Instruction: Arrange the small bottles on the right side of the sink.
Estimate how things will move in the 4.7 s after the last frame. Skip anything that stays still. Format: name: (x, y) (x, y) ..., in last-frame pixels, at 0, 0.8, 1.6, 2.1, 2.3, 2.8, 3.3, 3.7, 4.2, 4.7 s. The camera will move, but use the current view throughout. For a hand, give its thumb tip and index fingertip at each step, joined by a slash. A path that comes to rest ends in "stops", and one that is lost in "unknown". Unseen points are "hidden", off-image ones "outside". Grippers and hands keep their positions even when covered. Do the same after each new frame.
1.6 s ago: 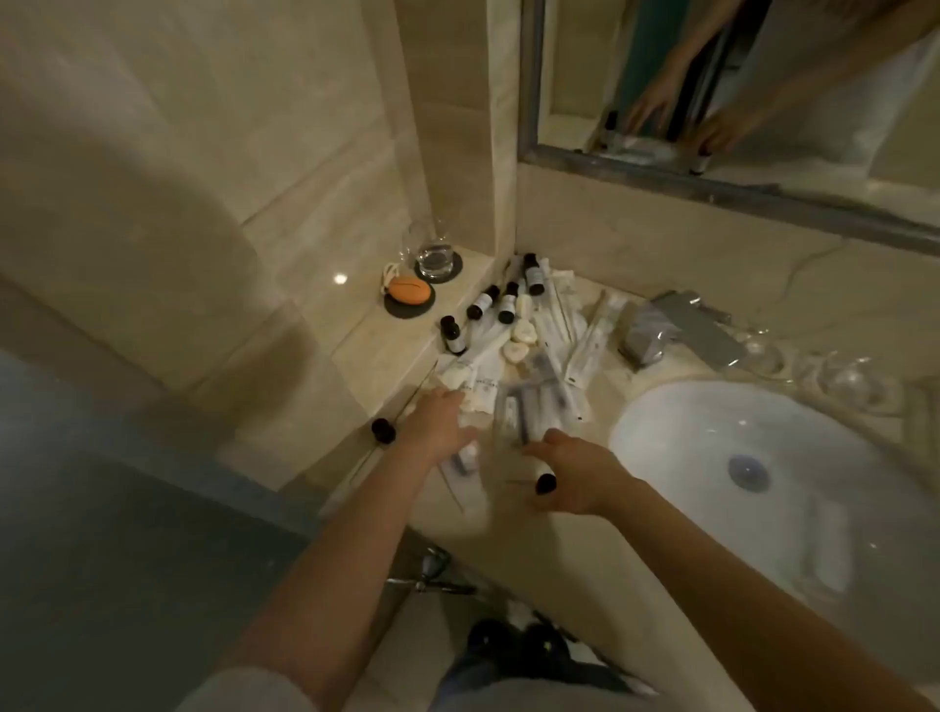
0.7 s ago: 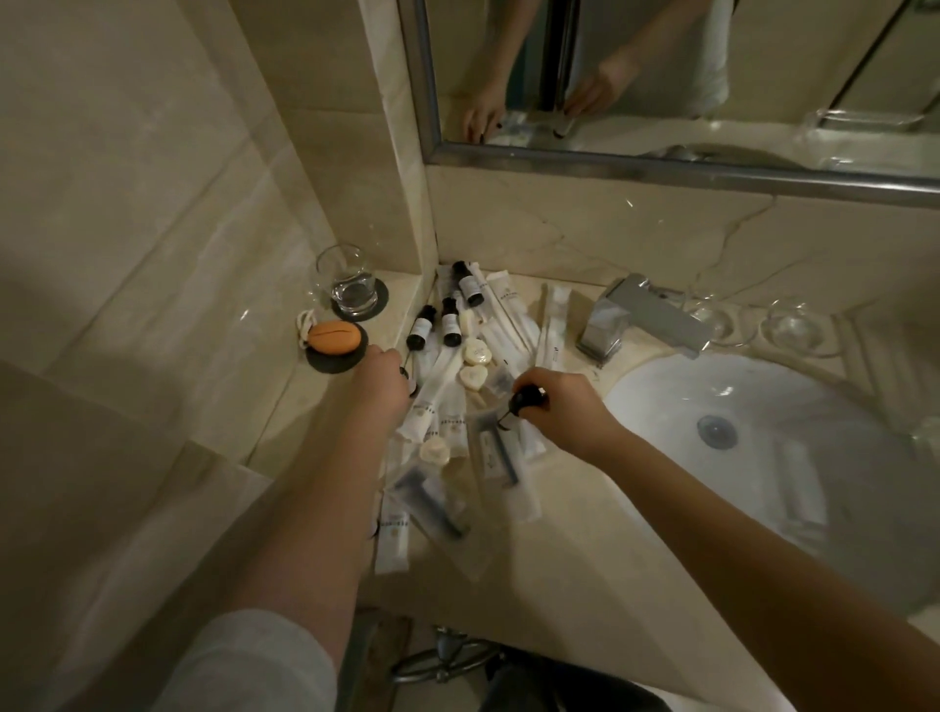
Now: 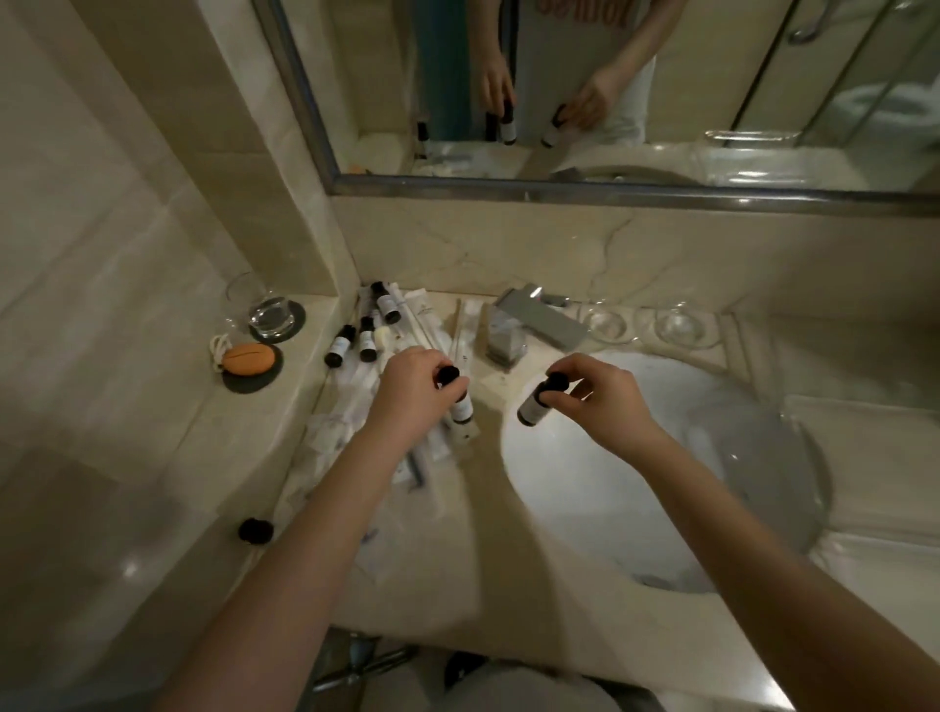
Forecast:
small black bottle with white label: (540, 399) (917, 355) (915, 325) (888, 336) (899, 333) outside (923, 330) (937, 322) outside outside
small black bottle with white label: (455, 395) (840, 336) (872, 318) (878, 307) (880, 308) (875, 306) (873, 307) (884, 309) (938, 287) (939, 285)
left hand: (459, 374)/(447, 372) (840, 328)/(812, 325) (856, 317)/(846, 315) (865, 307)/(852, 303) (871, 312)/(857, 304) (873, 323)/(860, 303) (876, 328)/(854, 298) (877, 309)/(872, 299) (919, 281)/(916, 288) (931, 276)/(916, 278)
right hand: (543, 394)/(546, 379) (899, 353)/(900, 340) (912, 328)/(905, 317) (873, 343)/(873, 324) (893, 343)/(882, 333) (909, 340)/(904, 311) (897, 349)/(899, 314) (923, 315)/(917, 307) outside outside

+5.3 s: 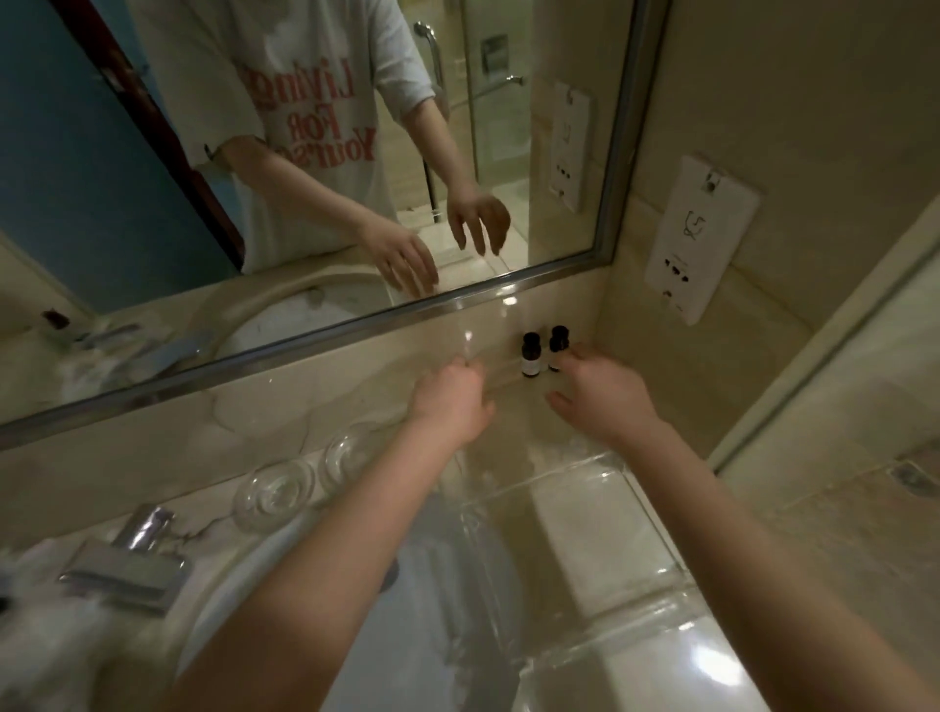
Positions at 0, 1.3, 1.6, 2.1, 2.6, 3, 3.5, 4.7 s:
small black bottle with white label: hidden outside outside outside outside outside outside (351, 536)
small black bottle with white label: hidden outside outside outside outside outside outside (467, 494)
left hand: (493, 398)/(471, 377) outside outside outside outside outside outside (361, 512)/(354, 509)
right hand: (550, 392)/(550, 358) outside outside outside outside outside outside (456, 481)/(463, 457)

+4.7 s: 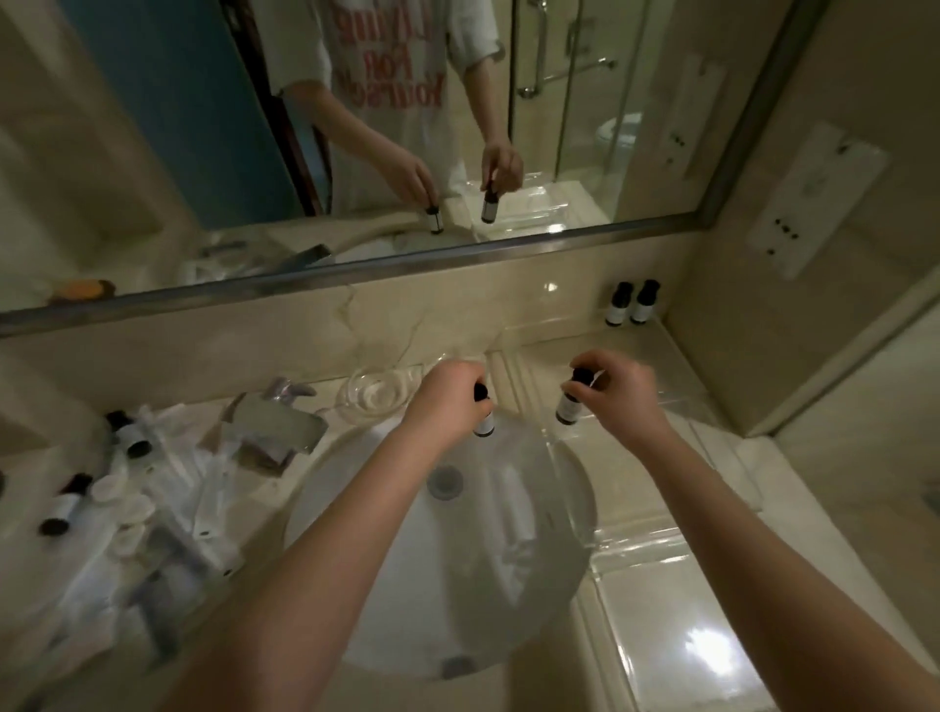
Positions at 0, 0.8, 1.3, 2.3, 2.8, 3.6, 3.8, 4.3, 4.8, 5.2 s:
small black bottle with white label: (482, 411) (540, 339) (543, 340) (571, 312) stops
small black bottle with white label: (574, 396) (596, 338) (594, 338) (598, 306) (599, 306) (599, 306) (599, 306) (599, 306) (597, 310) (594, 312)
left hand: (483, 400)/(474, 398) (537, 334)/(543, 309) (548, 331)/(530, 330) (575, 296)/(564, 299) (569, 298)/(568, 295) (571, 295)/(571, 293) (571, 296)/(571, 295) (569, 295)/(570, 295) (573, 295)/(572, 295) (567, 298)/(559, 280)
right hand: (564, 386)/(571, 369) (590, 333)/(590, 307) (596, 329)/(584, 316) (601, 288)/(597, 290) (649, 283)/(640, 270) (625, 287)/(617, 268) (618, 290)/(616, 290) (604, 295)/(594, 276) (604, 290)/(598, 293) (608, 298)/(604, 281)

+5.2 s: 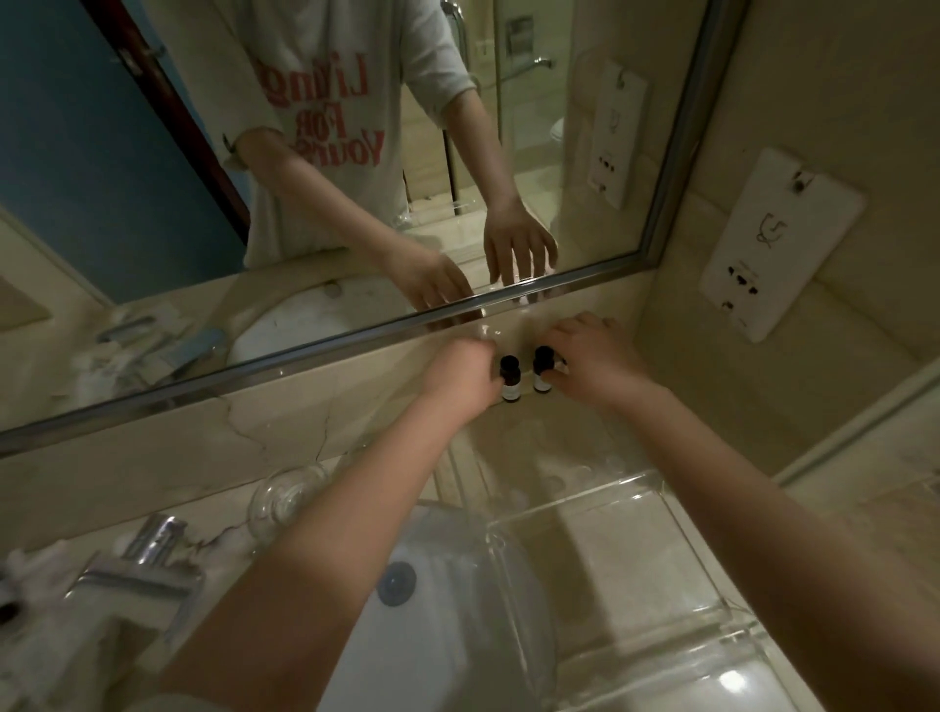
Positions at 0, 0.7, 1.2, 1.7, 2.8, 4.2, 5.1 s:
small black bottle with white label: hidden outside outside outside hidden (405, 472) (473, 442)
small black bottle with white label: outside outside outside outside outside (514, 453) (524, 432)
left hand: (497, 374)/(488, 349) (244, 632)/(231, 598) outside outside outside (418, 475)/(413, 460) (478, 441)/(476, 399)
right hand: (546, 370)/(541, 346) (310, 631)/(318, 571) outside/(16, 682) outside outside (492, 460)/(512, 436) (528, 420)/(531, 419)

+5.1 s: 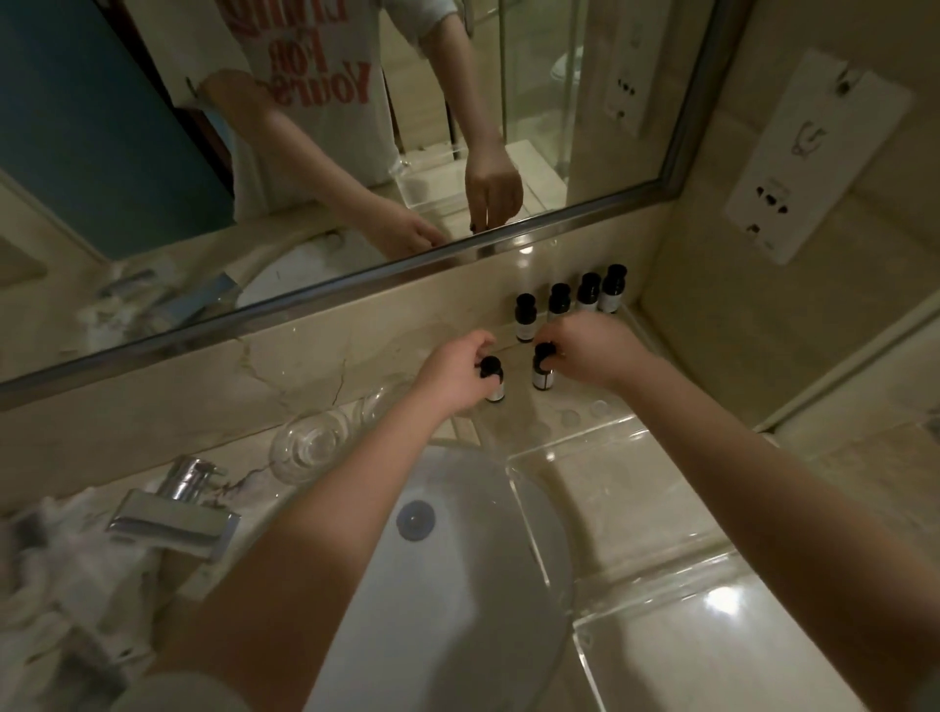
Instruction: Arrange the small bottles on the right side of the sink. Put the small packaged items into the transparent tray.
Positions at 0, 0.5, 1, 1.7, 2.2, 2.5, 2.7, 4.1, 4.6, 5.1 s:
small black bottle with white label: (492, 379) (501, 380) (459, 347) (467, 337) stops
small black bottle with white label: (543, 367) (544, 369) (509, 337) (495, 327) stops
razor in translucent packet: hidden hidden hidden hidden hidden hidden hidden outside (60, 679) (101, 692)
left hand: (498, 377)/(493, 337) (508, 372)/(493, 360) (458, 337)/(449, 334) (466, 322)/(458, 324) (465, 327)/(458, 325) (461, 326)/(449, 320) (444, 333)/(428, 320) outside outside outside
right hand: (547, 355)/(550, 354) (547, 360)/(537, 346) (518, 324)/(516, 323) (497, 306)/(489, 308) (495, 314)/(487, 310) (498, 312)/(488, 297) (495, 320)/(494, 303) outside (80, 699)/(108, 663) (124, 696)/(118, 677)

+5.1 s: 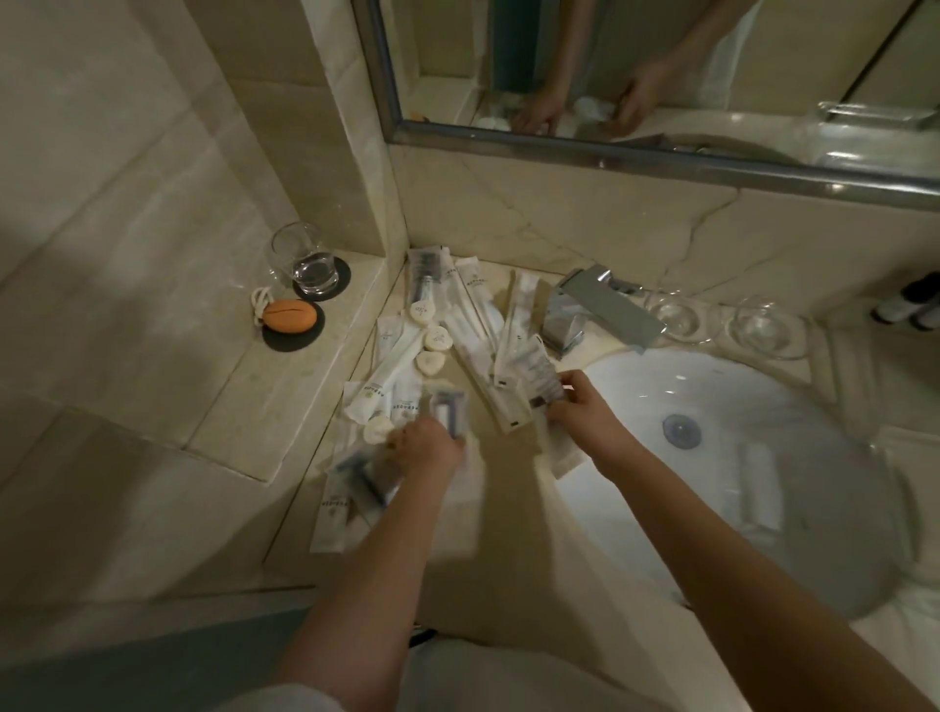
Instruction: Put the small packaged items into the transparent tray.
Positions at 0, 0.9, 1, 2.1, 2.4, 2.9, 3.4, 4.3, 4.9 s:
razor in translucent packet: (542, 393) outside outside (933, 503) outside outside (937, 379) outside outside
translucent razor packet with white tube: (446, 423) (785, 452) (834, 460) (883, 443) (875, 441) (883, 400) (855, 387) (880, 371) (930, 378)
left hand: (459, 431)/(427, 420) (790, 469)/(767, 468) (833, 478)/(807, 476) (879, 463)/(861, 457) (876, 461)/(855, 456) (879, 418)/(864, 416) (861, 406)/(836, 402) (893, 389)/(877, 383) outside/(918, 347)
right hand: (550, 406)/(544, 392) (900, 537)/(913, 514) outside (930, 504)/outside (923, 506)/outside outside (937, 402)/outside outside outside

